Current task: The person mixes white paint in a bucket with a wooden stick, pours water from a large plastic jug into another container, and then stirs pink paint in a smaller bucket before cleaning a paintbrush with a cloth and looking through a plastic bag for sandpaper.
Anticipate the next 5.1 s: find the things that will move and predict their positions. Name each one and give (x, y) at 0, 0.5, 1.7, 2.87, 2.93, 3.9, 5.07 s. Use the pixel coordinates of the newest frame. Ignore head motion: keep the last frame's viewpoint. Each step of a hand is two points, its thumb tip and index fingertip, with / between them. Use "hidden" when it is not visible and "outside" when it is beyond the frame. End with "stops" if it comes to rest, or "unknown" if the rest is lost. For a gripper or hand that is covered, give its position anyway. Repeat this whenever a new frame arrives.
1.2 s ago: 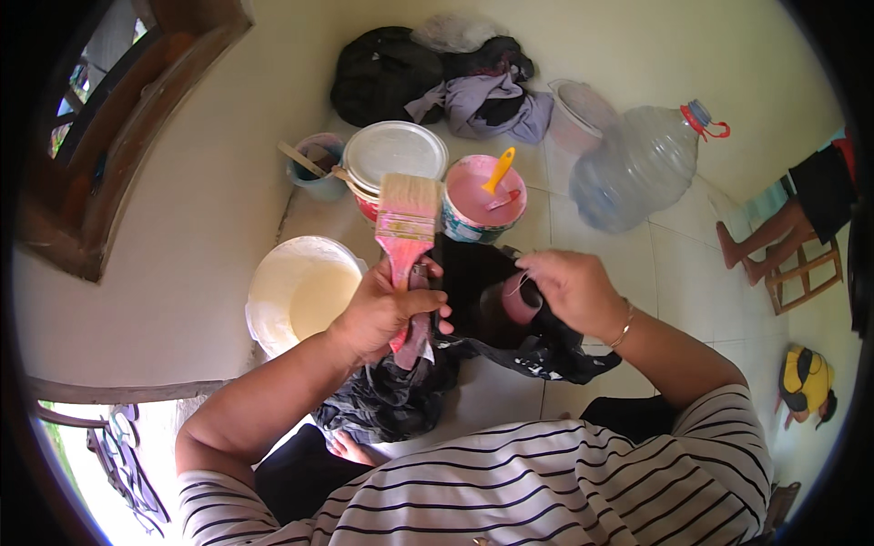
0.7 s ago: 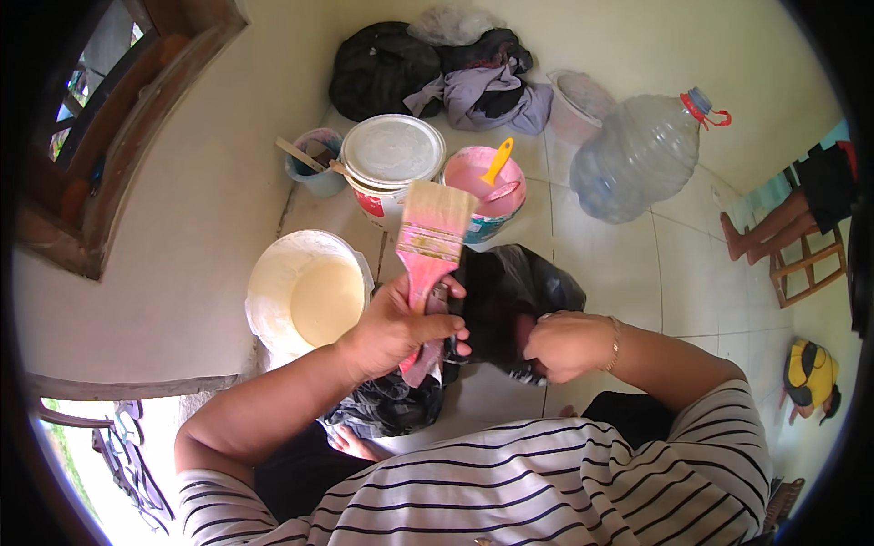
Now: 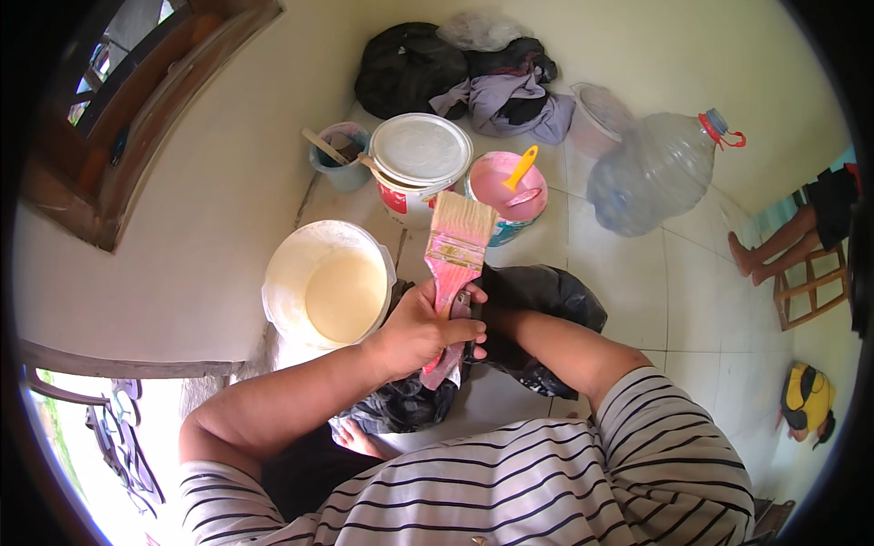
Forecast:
pink paintbrush bunched with a worn sandpaper strip: (452, 274) (484, 295) (441, 278) (445, 204) (460, 194) (387, 179) (391, 174)
curled reddish-brown sandpaper sheet: hidden hidden hidden (632, 280) (641, 285) (559, 235) (554, 244)
black plastic bag: (535, 322) (557, 350) (531, 336) (589, 345) stops
left hand: (480, 326)/(480, 295) (503, 353)/(509, 319) (469, 323)/(463, 300) (496, 242)/(477, 226) (513, 239)/(492, 220) (434, 196)/(430, 189) (435, 248)/(429, 211)
right hand: (468, 305)/(470, 309) (477, 315)/(474, 324) (513, 350)/(507, 343) (624, 217)/(602, 207) (620, 218)/(598, 208) (569, 189)/(562, 166) (563, 141)/(530, 143)

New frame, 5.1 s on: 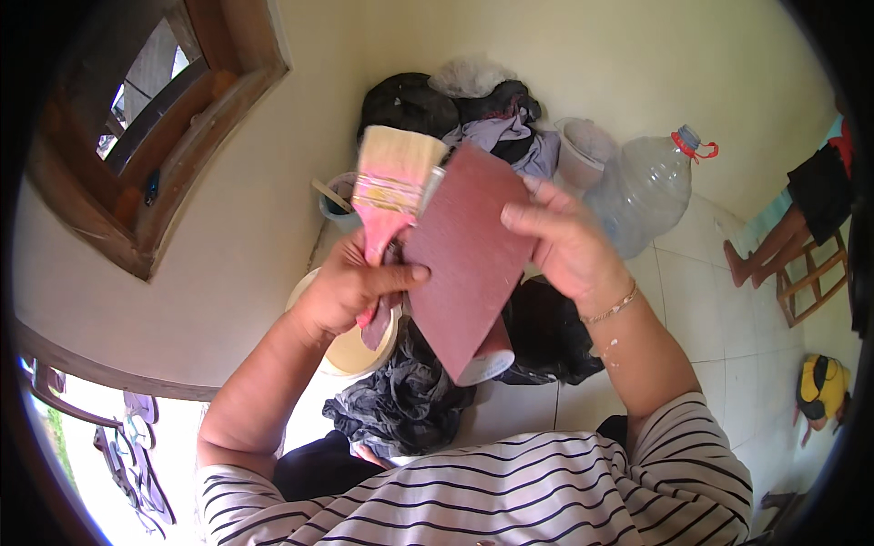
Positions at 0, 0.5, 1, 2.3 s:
pink paintbrush bunched with a worn sandpaper strip: (385, 224) (335, 214) (365, 237) (387, 244)
curled reddish-brown sandpaper sheet: (467, 262) (426, 297) (442, 315) (461, 320)
black plastic bag: (546, 334) (531, 318) (574, 335) (549, 324)
left hand: (423, 280)/(417, 251) (368, 249)/(376, 209) (402, 283)/(407, 248) (422, 285)/(427, 260)
right hand: (519, 184)/(495, 188) (526, 328)/(525, 325) (532, 381)/(528, 375) (545, 375)/(562, 363)

